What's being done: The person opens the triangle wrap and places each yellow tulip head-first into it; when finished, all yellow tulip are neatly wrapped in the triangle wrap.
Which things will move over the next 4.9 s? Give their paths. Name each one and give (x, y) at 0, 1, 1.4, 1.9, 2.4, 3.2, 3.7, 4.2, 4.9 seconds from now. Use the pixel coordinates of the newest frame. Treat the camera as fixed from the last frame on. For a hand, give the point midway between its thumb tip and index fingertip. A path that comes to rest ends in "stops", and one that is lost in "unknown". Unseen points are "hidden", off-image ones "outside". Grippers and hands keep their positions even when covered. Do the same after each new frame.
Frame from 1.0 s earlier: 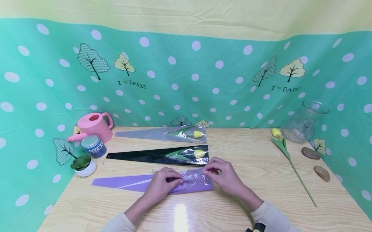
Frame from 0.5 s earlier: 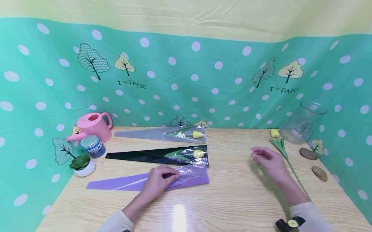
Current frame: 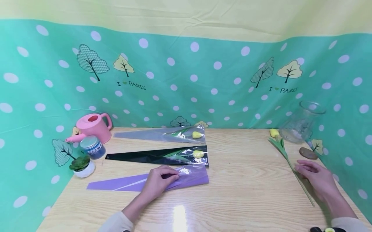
yellow tulip with green stem: (287, 159) (281, 157) (280, 149) (263, 152) (250, 154) (223, 163) (223, 171) (223, 171) (217, 170)
right hand: (294, 164) (281, 161) (276, 155) (253, 155) (238, 158) (213, 169) (237, 162) (241, 159) (236, 160)

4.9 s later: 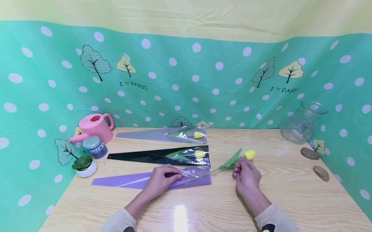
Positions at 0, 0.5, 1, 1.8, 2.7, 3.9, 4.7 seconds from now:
yellow tulip with green stem: (219, 169) (212, 169) (205, 172) (201, 175) (201, 175) (188, 175) (180, 176)
right hand: (238, 159) (232, 163) (223, 166) (232, 156) (230, 168) (218, 173) (207, 175)

